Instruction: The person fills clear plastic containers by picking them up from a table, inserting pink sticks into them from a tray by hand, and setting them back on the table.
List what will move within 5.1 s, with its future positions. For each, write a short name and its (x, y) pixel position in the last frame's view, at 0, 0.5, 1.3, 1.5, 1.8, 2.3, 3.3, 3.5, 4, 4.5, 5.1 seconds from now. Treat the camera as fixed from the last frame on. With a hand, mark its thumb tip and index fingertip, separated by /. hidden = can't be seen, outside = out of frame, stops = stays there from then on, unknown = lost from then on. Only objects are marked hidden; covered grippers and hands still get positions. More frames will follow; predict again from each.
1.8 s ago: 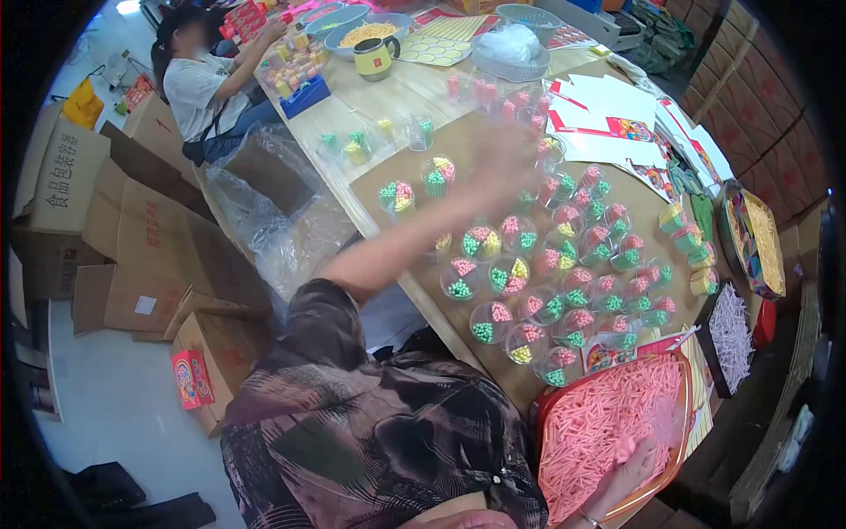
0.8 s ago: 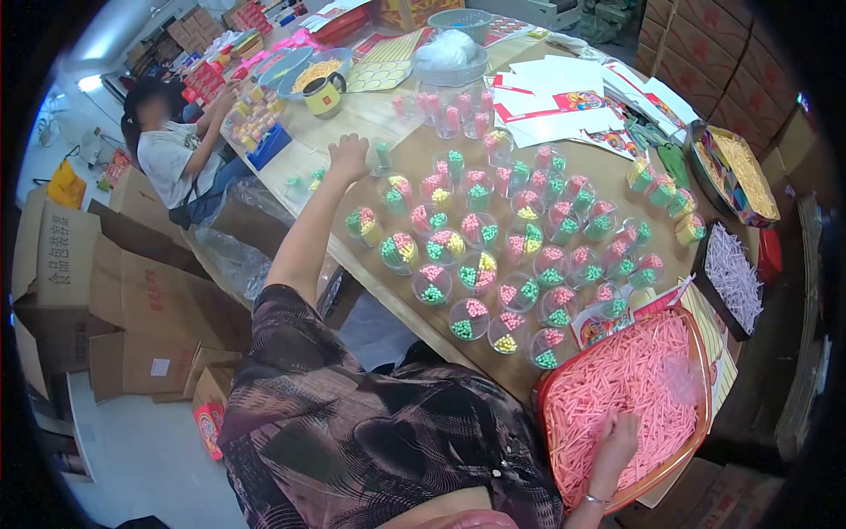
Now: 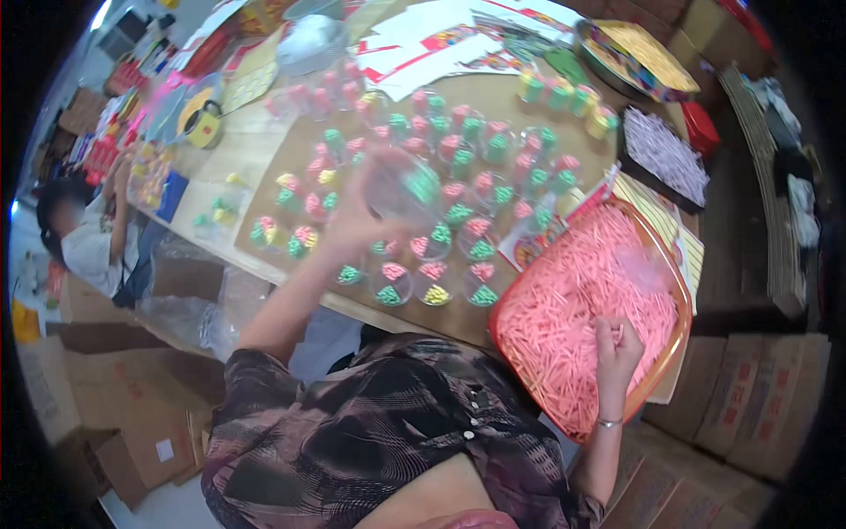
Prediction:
clear plastic container with green sticks: (406, 189) (579, 366) (574, 364) (571, 362) (568, 365) (568, 362) (572, 355) (571, 350) (573, 358) (567, 347) (568, 349)
bunch of pink sticks: (615, 332) (621, 357) (599, 346) (596, 346) (586, 352) (575, 358) (585, 348) (585, 341) (587, 350) (578, 337) (583, 341)
left hand: (413, 223)/(407, 163) (567, 392)/(598, 351) (565, 387)/(591, 355) (561, 384)/(586, 354) (555, 388)/(587, 359) (558, 386)/(589, 349) (567, 369)/(596, 334) (568, 366)/(598, 329) (571, 379)/(597, 338) (559, 367)/(589, 329) (564, 367)/(592, 330)
right hand: (601, 326)/(600, 334) (621, 343)/(624, 348) (598, 326)/(606, 339) (594, 322)/(604, 333) (586, 337)/(598, 341) (584, 355)/(593, 331) (610, 361)/(614, 351) (608, 357)/(612, 347) (580, 369)/(619, 305) (593, 350)/(596, 331) (607, 359)/(611, 346)

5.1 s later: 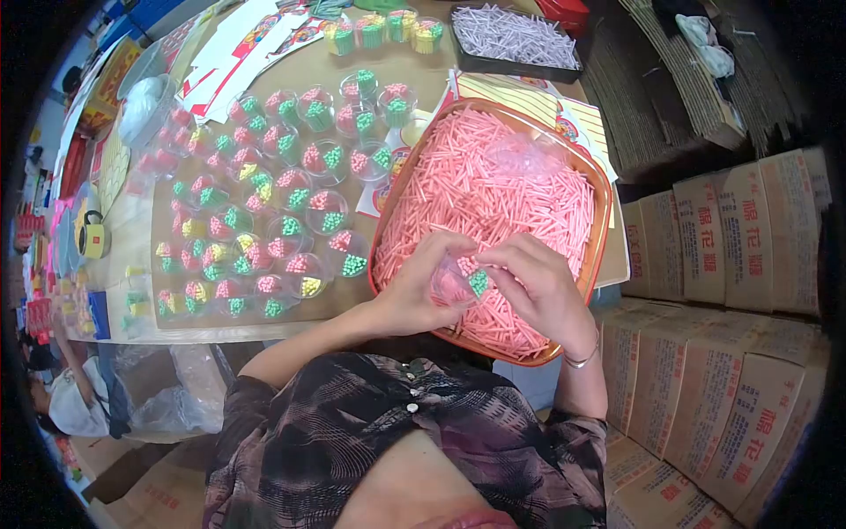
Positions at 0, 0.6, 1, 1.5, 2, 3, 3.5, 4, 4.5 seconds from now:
clear plastic container with green sticks: (459, 280) (459, 284) (456, 280) (447, 270) (446, 274) (376, 268) (206, 237) (149, 223) (153, 222)
bunch of pink sticks: (468, 266) (466, 272) (465, 266) (449, 256) (448, 259) (361, 259) (182, 234) (140, 224) (145, 223)
single pink stick: hidden hidden hidden hidden (501, 280) (389, 254) hidden hidden hidden
left hand: (462, 301)/(472, 251) (465, 307)/(475, 253) (462, 307)/(470, 251) (456, 299)/(454, 235) (454, 300)/(456, 244) (386, 298)/(363, 247) (221, 251)/(177, 219) (154, 225)/(138, 224) (143, 304)/(130, 304)
right hand: (497, 277)/(492, 262) (482, 276)/(474, 254) (482, 265)/(483, 237) (490, 288)/(487, 270) (499, 291)/(502, 284) (416, 264)/(406, 262) (310, 251)/(293, 237) (422, 224)/(417, 218) (486, 234)/(482, 231)

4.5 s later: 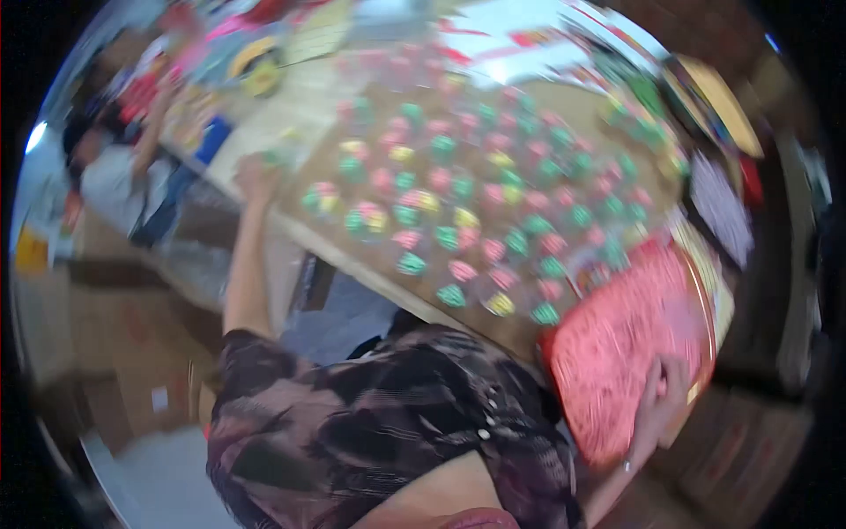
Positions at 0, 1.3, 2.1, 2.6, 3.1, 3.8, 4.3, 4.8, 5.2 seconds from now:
clear plastic container with green and yellow sticks: (274, 163) (627, 337) (622, 328) stops
bunch of pink sticks: hidden hidden hidden (637, 389) (628, 396) (634, 409) (640, 406) (655, 403) (658, 407)
left hand: (276, 171)/(261, 160) (618, 347)/(639, 326) (625, 419)/(663, 372) (647, 406)/(644, 352) (632, 390)/(630, 394) (621, 425)/(647, 363) (628, 426)/(657, 370) (654, 387)/(646, 393) (654, 381)/(648, 391)
right hand: (656, 365)/(653, 360) (646, 389)/(663, 346) (631, 412)/(651, 376) (623, 392)/(639, 371) (625, 411)/(649, 381) (634, 397)/(629, 400) (647, 397)/(642, 400) (660, 392)/(656, 395) (661, 392)/(660, 395)

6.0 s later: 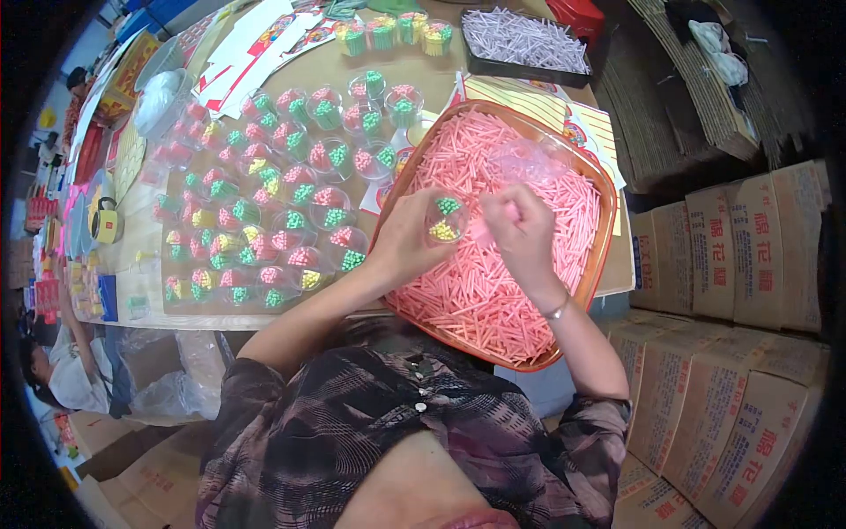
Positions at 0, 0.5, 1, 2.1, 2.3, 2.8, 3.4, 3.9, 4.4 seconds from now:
bunch of pink sticks: (493, 221) (467, 226) (463, 222) (456, 230) (459, 235) (460, 236) (451, 221) stops
few pink sticks: hidden hidden hidden hidden hidden hidden (497, 274) (480, 264) (483, 278)
left hand: (447, 242)/(442, 193) (451, 253)/(444, 208) (451, 252)/(446, 208) (453, 251)/(442, 198) (454, 258)/(442, 204) (451, 254)/(439, 202) (481, 278)/(495, 246) (472, 274)/(489, 257) (472, 302)/(493, 276)
right hand: (481, 200)/(491, 212) (461, 216)/(472, 221) (457, 215)/(470, 217) (453, 278)/(463, 217) (468, 272)/(482, 214) (501, 267)/(500, 258) (498, 286)/(501, 283) (486, 282)/(479, 262) (481, 282)/(475, 268)

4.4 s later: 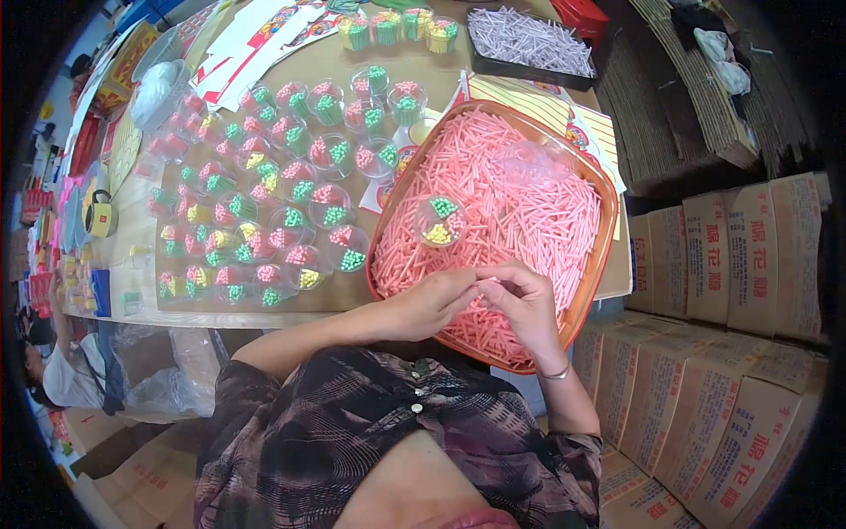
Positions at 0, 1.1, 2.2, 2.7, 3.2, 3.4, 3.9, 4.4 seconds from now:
clear plastic container with green and yellow sticks: (440, 222) (468, 233) (357, 198) (130, 214) (158, 245) stops
clear plastic container with yellow sticks: (139, 253) (139, 253) (139, 253) (139, 253) (135, 255) (142, 253) (214, 204) (453, 229)
bunch of pink sticks: (455, 224) (482, 232) (363, 193) (127, 208) (134, 256) stops
few pink sticks: (485, 282) (495, 227) hidden hidden hidden hidden hidden hidden
left hand: (474, 306)/(495, 280) (480, 246)/(471, 198) (385, 217)/(358, 169) (140, 208)/(121, 214) (145, 246)/(126, 249) (144, 259)/(121, 260) (209, 236)/(184, 193) (425, 237)/(477, 202)
right hand: (484, 286)/(478, 271) (508, 257)/(507, 241) (514, 269)/(509, 227) (514, 242)/(509, 226) (506, 238)/(502, 226) (507, 236)/(502, 224) (530, 253)/(528, 239) (544, 289)/(545, 278)

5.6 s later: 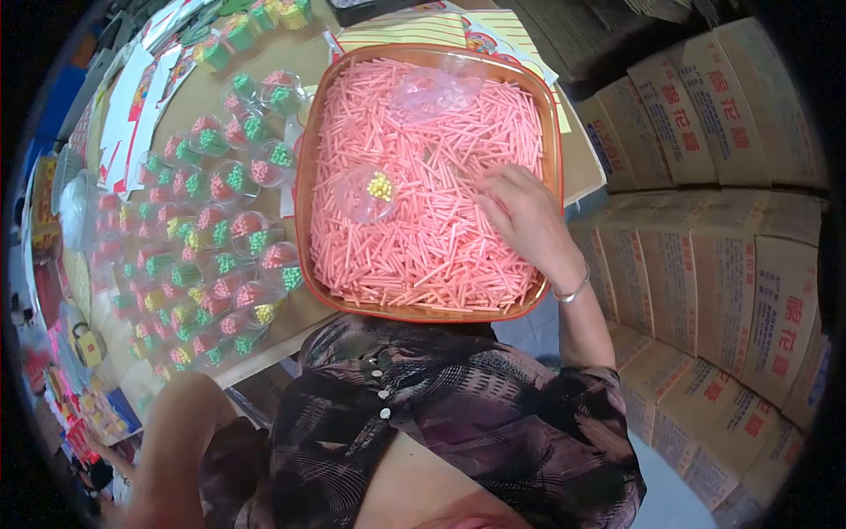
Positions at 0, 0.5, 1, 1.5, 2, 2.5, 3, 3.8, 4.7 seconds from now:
bunch of pink sticks: hidden hidden (497, 255) (487, 227) (502, 215) (521, 205) hidden hidden (525, 222)

